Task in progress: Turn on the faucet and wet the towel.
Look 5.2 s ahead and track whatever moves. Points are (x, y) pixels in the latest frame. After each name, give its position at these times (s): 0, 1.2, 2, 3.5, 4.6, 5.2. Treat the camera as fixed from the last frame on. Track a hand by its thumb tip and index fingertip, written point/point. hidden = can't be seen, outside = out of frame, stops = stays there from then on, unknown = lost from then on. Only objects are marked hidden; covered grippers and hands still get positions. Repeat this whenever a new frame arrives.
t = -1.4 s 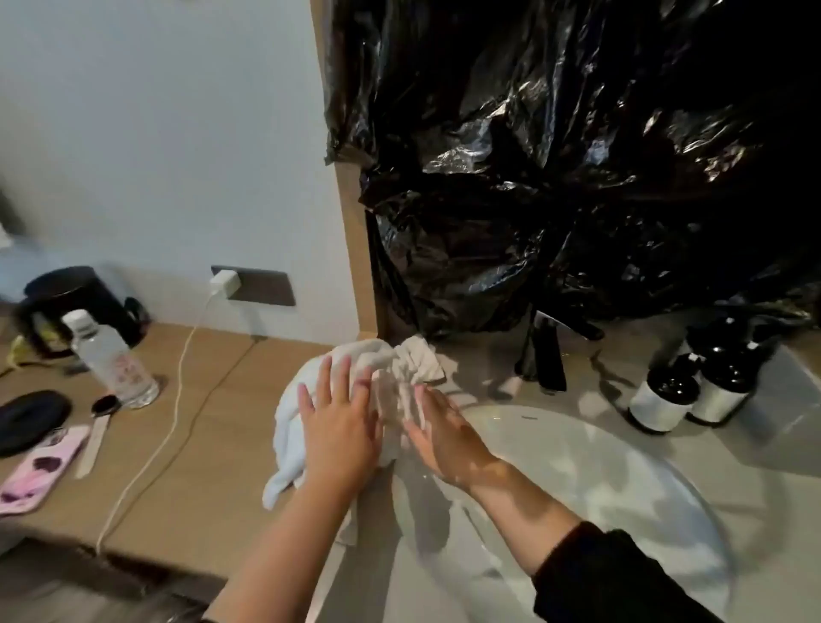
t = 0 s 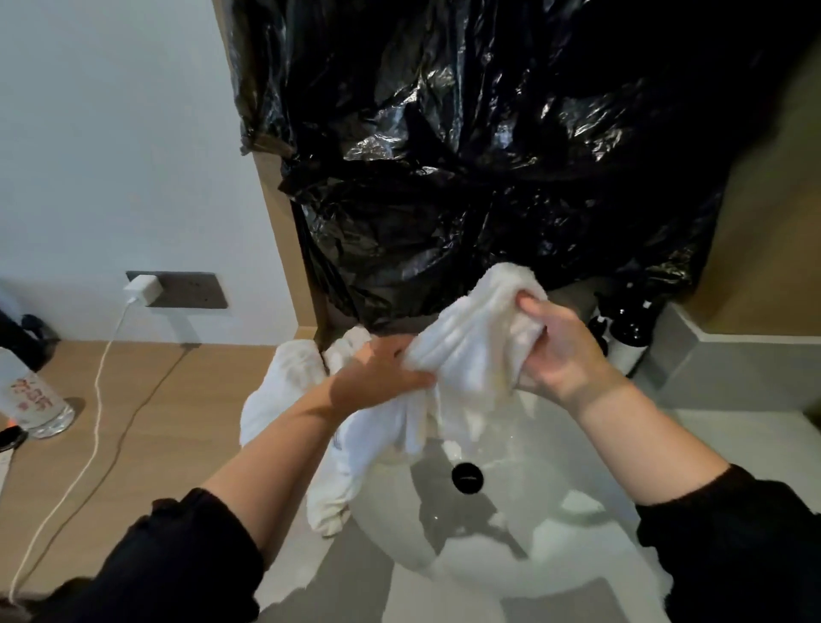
white hand towel: (455, 360) (473, 465) (478, 481) (470, 486) (469, 482) (476, 474)
left hand: (433, 376)/(422, 355) (466, 422)/(457, 413) (463, 509)/(461, 446) (464, 507)/(453, 446) (464, 475)/(462, 453) (448, 474)/(436, 441)
right hand: (513, 295)/(487, 299) (526, 310)/(509, 298) (483, 502)/(484, 446) (479, 492)/(492, 444) (478, 480)/(479, 451) (492, 467)/(508, 454)

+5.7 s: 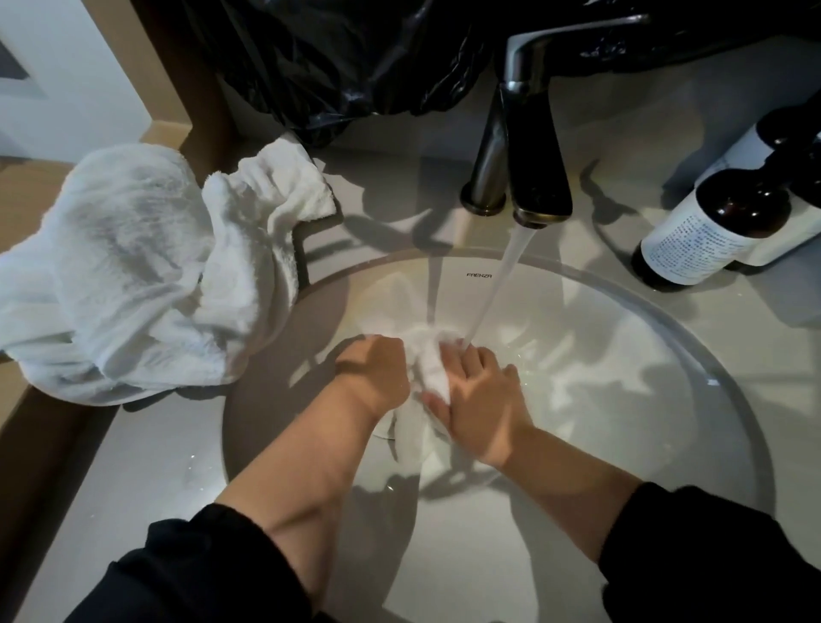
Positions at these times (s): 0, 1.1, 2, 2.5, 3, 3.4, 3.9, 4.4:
white hand towel: (430, 392) (471, 385) (455, 395) (470, 396) (433, 384) (433, 378) (482, 400) (456, 401)
left hand: (402, 369)/(394, 350) (421, 390)/(444, 364) (450, 380)/(434, 355) (413, 329)/(414, 313) (406, 357)/(386, 347) (428, 381)/(408, 353) (446, 356)/(433, 306) (447, 376)/(445, 348)
right hand: (424, 389)/(448, 350) (503, 400)/(499, 331) (468, 373)/(480, 351) (525, 393)/(510, 362) (448, 373)/(466, 325) (442, 369)/(452, 343) (510, 350)/(524, 335) (469, 382)/(481, 355)

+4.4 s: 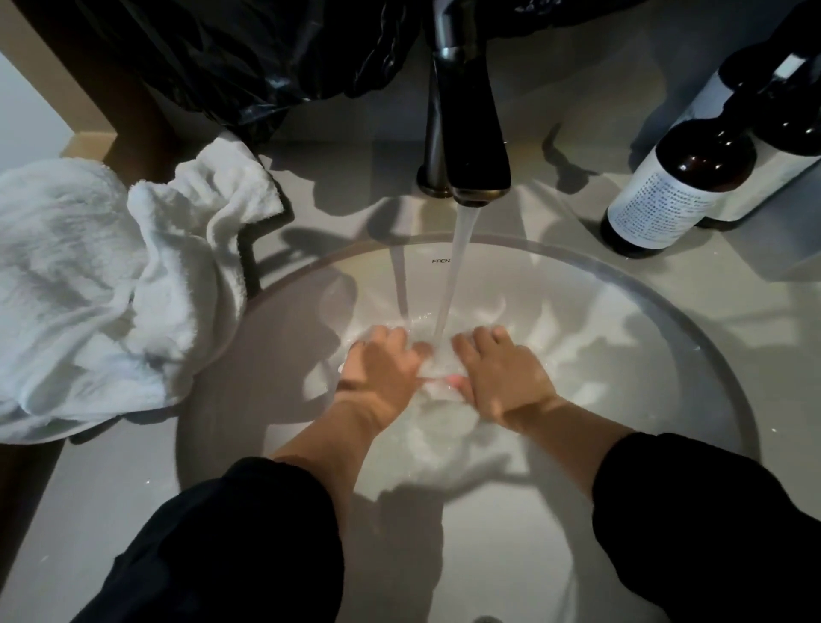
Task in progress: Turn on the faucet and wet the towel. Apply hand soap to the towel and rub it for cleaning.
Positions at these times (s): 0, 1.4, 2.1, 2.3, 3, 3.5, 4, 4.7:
white hand towel: (439, 392) (442, 395) (439, 409) (460, 413) (468, 411) (476, 404) (396, 391) (396, 391)
metal faucet lever: outside outside outside outside (521, 16) (517, 22) stops
brown pump soap bottle: (677, 185) (677, 185) (677, 185) (677, 185) (677, 185) (664, 182) (498, 450) (470, 452)
left hand: (427, 367)/(424, 338) (402, 327)/(373, 338) (428, 388)/(422, 347) (409, 358)/(404, 323) (385, 371)/(386, 333) (388, 375)/(390, 336) (529, 523)/(508, 449) (492, 510)/(471, 448)
right hand: (448, 372)/(461, 343) (465, 341)/(481, 335) (462, 388)/(469, 345) (525, 277)/(522, 252) (565, 199)/(615, 32) (658, 138)/(751, 73) (504, 418)/(589, 337) (522, 396)/(512, 346)

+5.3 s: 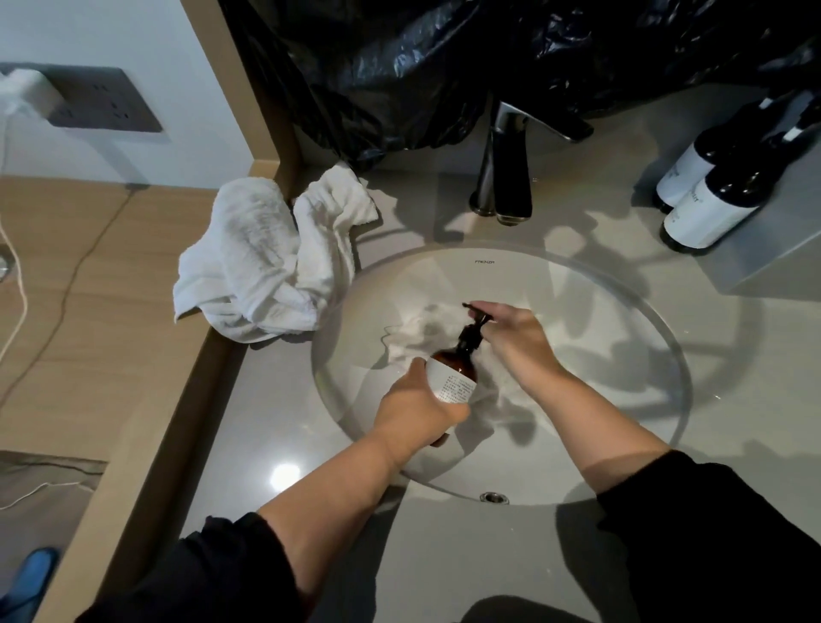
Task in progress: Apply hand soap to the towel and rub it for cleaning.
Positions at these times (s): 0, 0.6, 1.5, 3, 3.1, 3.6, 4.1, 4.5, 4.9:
white hand towel: (430, 349) (488, 368) (485, 363) (470, 352) (474, 352) (480, 376) (431, 364) (465, 355) (448, 364)
brown pump soap bottle: (450, 382) (597, 266) (664, 209) stops
left hand: (466, 404)/(442, 376) (456, 341)/(445, 310) (454, 382)/(436, 324) (474, 312)/(478, 323) (494, 322)/(489, 328) (469, 396)/(460, 339) (416, 375)/(412, 333) (418, 362)/(415, 340) (417, 360)/(419, 337)
right hand: (488, 329)/(468, 303) (676, 180)/(680, 159) (505, 361)/(533, 330) (489, 299)/(494, 328) (490, 293)/(496, 320) (494, 355)/(511, 329) (434, 362)/(438, 355) (502, 290)/(503, 311) (450, 363)/(456, 353)

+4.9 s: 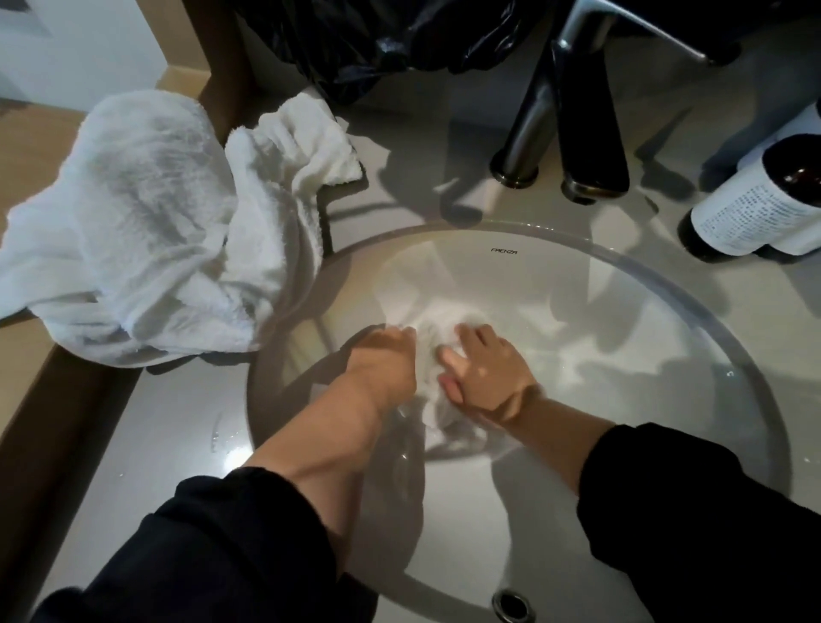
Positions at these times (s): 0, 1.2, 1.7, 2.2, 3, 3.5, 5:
white hand towel: (443, 379) (511, 392) (486, 385) (475, 377) (484, 382) (483, 378) (442, 375)
left hand: (403, 372)/(407, 341) (463, 415)/(459, 323) (448, 385)/(433, 339) (454, 369)/(434, 334) (405, 363)/(414, 334) (449, 406)/(452, 341) (410, 382)/(405, 341)
right hand: (446, 378)/(452, 363) (554, 332)/(551, 333) (515, 363)/(524, 352) (491, 314)/(497, 303) (513, 303)/(510, 305) (526, 401)/(515, 356) (459, 330)/(456, 327)

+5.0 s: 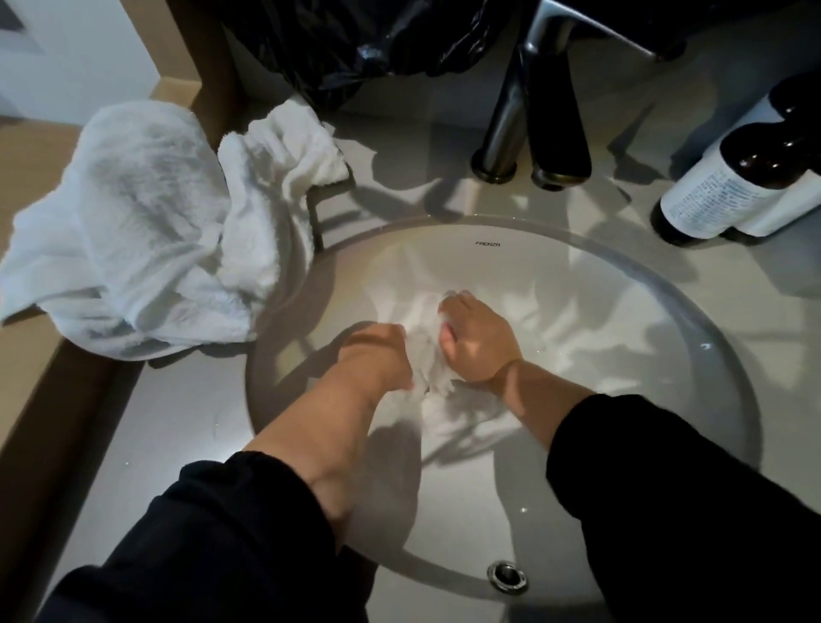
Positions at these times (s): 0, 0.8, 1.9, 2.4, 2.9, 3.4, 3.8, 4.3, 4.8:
white hand towel: (434, 366) (493, 393) (489, 364) (515, 352) (697, 338) (579, 316) (471, 364) (456, 360) (439, 358)
left hand: (404, 374)/(397, 336) (466, 415)/(442, 356) (467, 290)/(457, 276) (462, 319)/(436, 290) (657, 416)/(624, 249) (494, 367)/(468, 331) (433, 426)/(425, 332) (439, 378)/(426, 333) (411, 386)/(405, 330)
right hand: (448, 322)/(446, 319) (489, 360)/(488, 346) (557, 400)/(495, 375) (582, 369)/(571, 331) (727, 275)/(739, 221) (706, 293)/(715, 253) (506, 344)/(527, 316) (467, 318)/(477, 318) (449, 366)/(461, 332)

